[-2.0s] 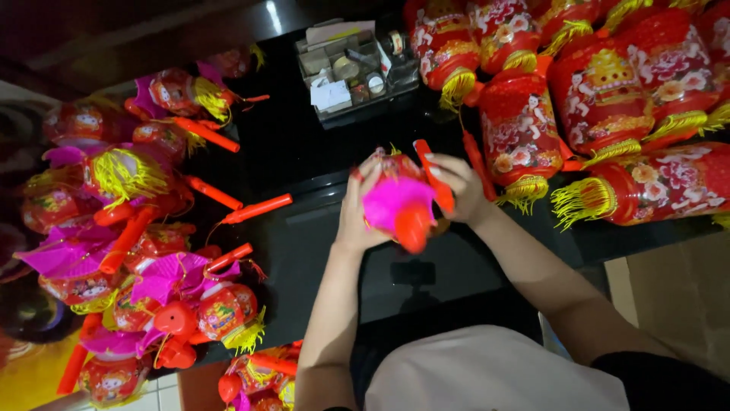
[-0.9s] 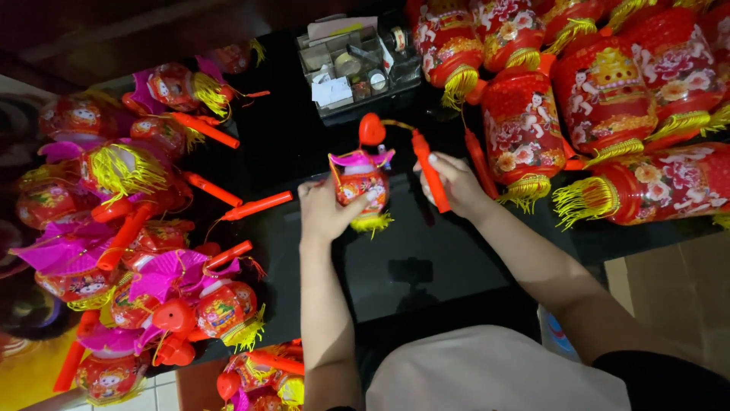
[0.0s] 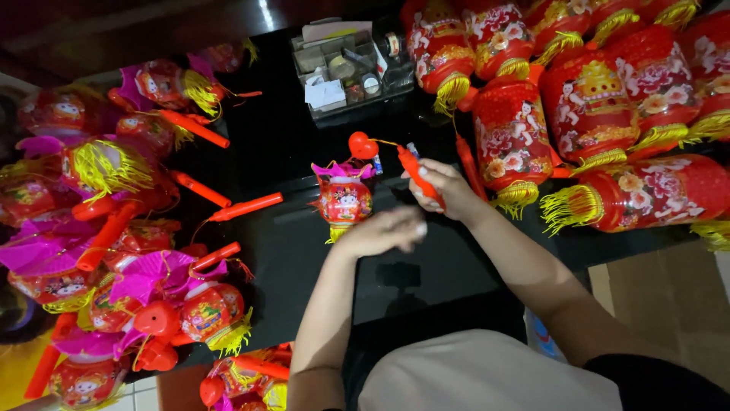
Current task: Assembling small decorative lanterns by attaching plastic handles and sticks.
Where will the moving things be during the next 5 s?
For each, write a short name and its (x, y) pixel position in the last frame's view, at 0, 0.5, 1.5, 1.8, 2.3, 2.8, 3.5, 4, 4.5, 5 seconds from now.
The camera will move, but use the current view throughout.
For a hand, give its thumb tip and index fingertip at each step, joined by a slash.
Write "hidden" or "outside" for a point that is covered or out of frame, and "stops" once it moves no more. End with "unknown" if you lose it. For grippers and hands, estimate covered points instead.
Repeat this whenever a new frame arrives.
red plastic lantern handle tube: (421, 179) (410, 190) (401, 179) (404, 177) (407, 174) (405, 175) (398, 181) stops
left hand: (422, 232)/(424, 217) (383, 178)/(390, 167) (386, 179)/(384, 165) (384, 178)/(382, 165) (375, 175)/(376, 167) (371, 170)/(375, 168) (366, 166)/(368, 169) (367, 166)/(371, 163) (363, 167)/(367, 168) (362, 166)/(370, 162)
right hand: (420, 169)/(408, 168) (407, 178)/(400, 195) (402, 182)/(405, 187) (403, 182)/(407, 176) (405, 182)/(414, 173) (409, 180)/(421, 177) (398, 190)/(417, 188) (400, 187)/(395, 183) (390, 191)/(389, 183) (396, 188)/(395, 176)

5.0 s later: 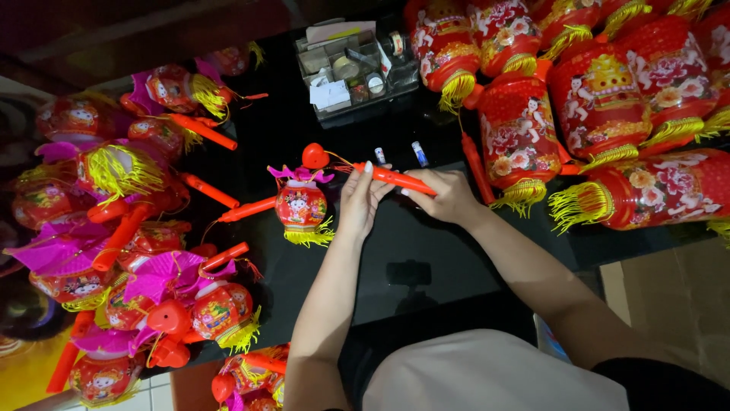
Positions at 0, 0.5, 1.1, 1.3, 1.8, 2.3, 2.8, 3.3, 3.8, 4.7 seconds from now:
red plastic lantern handle tube: (403, 180) (403, 176) (385, 189) (387, 190) (382, 190) (390, 194) (396, 200) (398, 202) (398, 201) (394, 189)
blue and white battery: (380, 155) (380, 155) (380, 155) (380, 155) (389, 152) (405, 159) (409, 153) (408, 159) (407, 162) hidden
blue and white battery: (419, 153) (419, 153) hidden hidden hidden (415, 162) (414, 165) (410, 172) stops
left hand: (369, 167)/(377, 162) (372, 169)/(369, 170) (378, 172)/(368, 173) (380, 172)/(371, 173) (376, 171)/(370, 171) (389, 175)/(378, 177) (401, 181)/(388, 182) (408, 189)/(389, 184) (410, 191)/(389, 185) (398, 180)/(375, 183)
right hand: (402, 189)/(402, 176) (403, 182)/(401, 175) (387, 165)/(396, 120) (390, 161)/(380, 133) (390, 172)/(381, 158) (401, 166)/(394, 146) (404, 153)/(404, 140) (406, 156)/(410, 144) (408, 158)/(411, 150) (400, 187)/(402, 168)

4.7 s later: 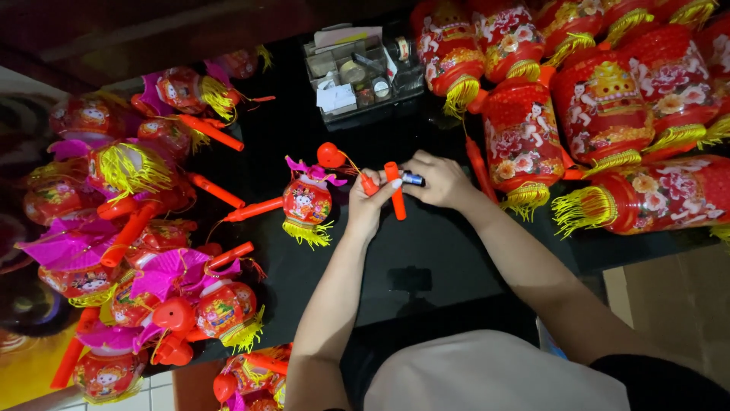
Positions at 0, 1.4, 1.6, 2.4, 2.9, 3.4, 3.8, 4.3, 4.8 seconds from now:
blue and white battery: (413, 179) (409, 165) (410, 164) (375, 160) hidden hidden hidden hidden hidden
left hand: (400, 182)/(378, 185) (411, 194)/(389, 190) (411, 194)/(388, 190) (371, 164)/(370, 173) (359, 166)/(364, 177) (375, 171)/(373, 166) (384, 176)/(379, 159) (385, 175)/(379, 165) (384, 176)/(379, 167)
right hand: (402, 189)/(404, 170) (414, 159)/(416, 146) (413, 158)/(415, 145) (387, 198)/(382, 161) (399, 201)/(394, 183) (401, 191)/(395, 179) (408, 190)/(402, 179) (401, 202)/(401, 188) (407, 197)/(405, 188)

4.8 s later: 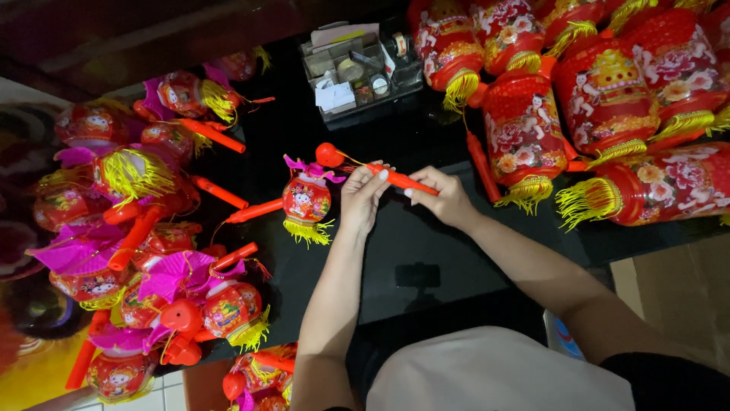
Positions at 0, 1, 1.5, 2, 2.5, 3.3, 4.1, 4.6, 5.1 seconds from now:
left hand: (386, 172)/(381, 164) (388, 178)/(386, 160) (386, 177)/(384, 156) (388, 177)/(386, 163) (388, 176)/(385, 158) (390, 180)/(390, 160) (392, 179)/(390, 159) (396, 183)/(395, 165) (392, 179)/(391, 162)
right hand: (409, 193)/(407, 184) (412, 198)/(405, 185) (415, 183)/(408, 179) (411, 188)/(404, 184) (410, 191)/(407, 187) (413, 200)/(408, 185) (410, 194)/(406, 186) (412, 185)/(420, 204) (414, 188)/(408, 186)

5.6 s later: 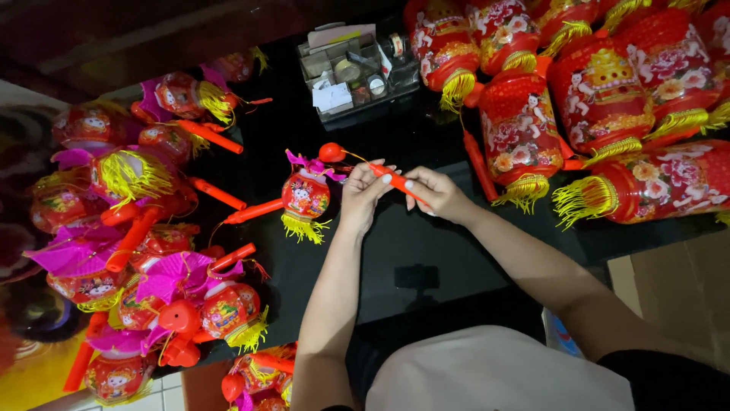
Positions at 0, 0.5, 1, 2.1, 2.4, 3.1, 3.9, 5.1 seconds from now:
small red lantern with magenta top and yellow tassel: (306, 195) (306, 195) (306, 195) (306, 195) (306, 195) (306, 195) (306, 195) (435, 234)
red plastic lantern handle tube: (405, 186) (407, 183) (412, 188) (415, 195) (408, 186) (408, 188) (421, 201) (459, 182)
left hand: (389, 176)/(382, 161) (395, 179)/(386, 159) (394, 181)/(387, 154) (392, 181)/(391, 162) (395, 179)/(392, 162) (397, 186)/(394, 167) (407, 198)/(409, 174) (378, 206)/(401, 204)
right hand: (409, 185)/(400, 186) (409, 186)/(402, 183) (414, 177)/(405, 189) (409, 182)/(401, 198) (402, 202)/(407, 175) (403, 201)/(395, 190) (418, 190)/(418, 216) (468, 172)/(445, 193)

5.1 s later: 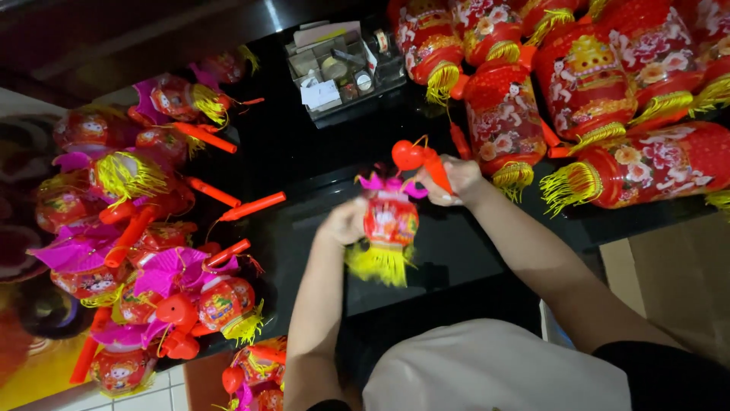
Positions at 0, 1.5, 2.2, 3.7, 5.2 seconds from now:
small red lantern with magenta top and yellow tassel: (390, 219) (365, 193) (364, 185) (366, 200) (319, 189)
red plastic lantern handle tube: (438, 175) (415, 187) (406, 173) (401, 175) (397, 187)
left hand: (365, 201)/(389, 199) (357, 194)/(372, 173) (367, 196)/(349, 168) (360, 194)/(372, 193) (375, 171)/(380, 161)
right hand: (447, 164)/(426, 186) (412, 175)/(405, 177) (407, 205)/(404, 180) (408, 155)/(392, 190) (395, 176)/(412, 209)

